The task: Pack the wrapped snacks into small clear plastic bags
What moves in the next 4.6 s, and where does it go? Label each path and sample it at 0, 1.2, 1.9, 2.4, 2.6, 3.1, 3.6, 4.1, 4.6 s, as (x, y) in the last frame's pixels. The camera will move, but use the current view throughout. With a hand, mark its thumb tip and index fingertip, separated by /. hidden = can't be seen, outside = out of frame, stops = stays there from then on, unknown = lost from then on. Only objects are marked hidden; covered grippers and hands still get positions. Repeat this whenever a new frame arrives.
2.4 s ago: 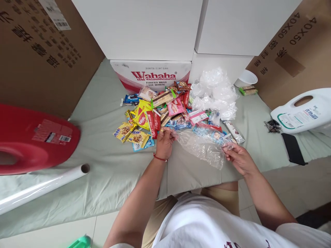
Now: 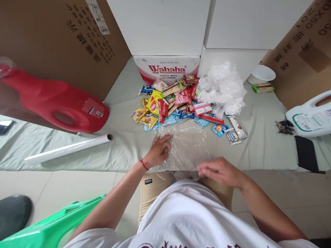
clear plastic wrap sheet: (186, 148) (185, 150) (188, 154) (186, 153) (186, 154) (187, 157) (182, 152) (176, 154) (175, 157)
pink snack packet with white label: (202, 108) (197, 105) (178, 147) (178, 147) hidden hidden hidden hidden hidden
pink Nabati wafer packet: (183, 97) (183, 97) (181, 98) (185, 127) (178, 147) (175, 148) (176, 149) (176, 149) (175, 146)
left hand: (164, 155)/(170, 152) (167, 142)/(167, 131) (164, 142)/(167, 131) (164, 141)/(167, 132) (164, 141)/(166, 132) (162, 142)/(165, 132) (156, 143)/(153, 134) (153, 146)/(157, 143) (166, 157)/(171, 143)
right hand: (200, 172)/(192, 171) (198, 115)/(195, 100) (181, 102)/(186, 101) (190, 124)/(190, 122) (183, 141)/(183, 139) (174, 145)/(172, 133) (178, 125)/(178, 125) (182, 162)/(176, 164) unknown

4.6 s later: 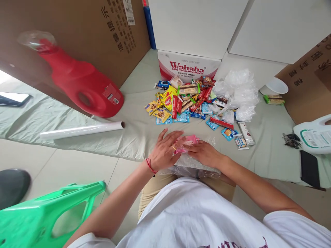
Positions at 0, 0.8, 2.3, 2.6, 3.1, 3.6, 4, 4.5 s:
clear plastic wrap sheet: (187, 153) (190, 152) (187, 143) (195, 141) (193, 143) (199, 145) (190, 142) (183, 139)
left hand: (178, 151)/(185, 138) (176, 152)/(182, 152) (171, 138)/(171, 139) (172, 137)/(171, 140) (185, 143)/(185, 140) (188, 146)/(186, 137) (187, 146)/(188, 140) (181, 141)/(179, 138)

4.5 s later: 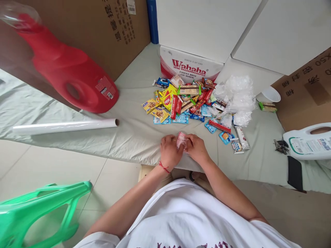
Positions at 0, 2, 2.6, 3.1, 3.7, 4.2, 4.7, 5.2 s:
clear plastic wrap sheet: (182, 141) hidden (271, 105) stops
pink Nabati wafer packet: (182, 141) hidden (271, 105) stops
clear plastic wrap sheet: hidden (225, 121) (233, 122) (202, 147) (196, 153) (183, 160) (187, 147) (199, 150)
left hand: (179, 143)/(177, 139) (170, 143)/(170, 143) (169, 145)/(171, 145) (207, 150)/(204, 153) (200, 158)/(195, 159) (187, 165)/(181, 162) (191, 151)/(185, 152) (197, 149)/(194, 153)

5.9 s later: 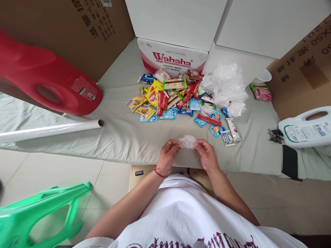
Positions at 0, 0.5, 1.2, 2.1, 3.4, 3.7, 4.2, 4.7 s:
clear plastic wrap sheet: (187, 142) (184, 141) (191, 145) (191, 147) (190, 150) (190, 150) (185, 148) (180, 148)
left hand: (181, 145)/(180, 147) (178, 143)/(174, 145) (188, 155)/(186, 146) (177, 154)/(176, 152) (166, 140)/(165, 145) (168, 141)/(170, 143) (169, 139)/(163, 150) (171, 134)/(164, 143)
right hand: (193, 144)/(193, 145) (190, 153)/(193, 143) (201, 143)/(200, 143) (200, 145)/(200, 146) (217, 145)/(218, 147) (211, 142)/(210, 141) (181, 140)/(180, 140) (181, 139)/(181, 140)

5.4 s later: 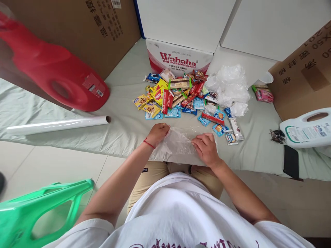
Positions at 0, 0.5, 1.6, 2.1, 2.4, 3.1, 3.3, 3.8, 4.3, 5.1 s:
green-edged biscuit packet: (180, 84) (180, 84) (180, 84) (176, 85) (191, 68) (186, 142) (182, 143) (183, 143) (183, 143) hidden
green-edged biscuit packet: (178, 101) (178, 101) (178, 101) (178, 101) (178, 101) (178, 101) (178, 101) (174, 104) (182, 134) (183, 139)
left hand: (171, 126)/(167, 132) (143, 145)/(143, 151) (167, 133)/(166, 123) stops

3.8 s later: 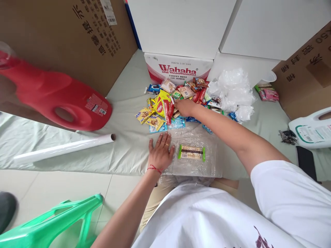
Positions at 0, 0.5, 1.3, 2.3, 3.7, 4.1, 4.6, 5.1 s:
clear plastic wrap sheet: (194, 157) (189, 157) (188, 159) (188, 159) (187, 148) (187, 150) (183, 158) (193, 155)
green-edged biscuit packet: (177, 113) (190, 145) (191, 149) (187, 153) (189, 152) (189, 152) (187, 151) (191, 154)
left hand: (174, 146)/(171, 134) (173, 146)/(171, 134) (172, 145)/(171, 135) (168, 145)/(168, 134) (170, 145)/(160, 136) (170, 146)/(167, 148) (167, 144)/(167, 146) (183, 154)/(186, 153)
right hand: (181, 112)/(177, 108) (192, 154)/(193, 142) (193, 157)/(191, 144) (193, 166)/(191, 154) (188, 132)/(188, 126) (188, 135)/(187, 134) (185, 163)/(175, 158) (201, 150)/(195, 146)

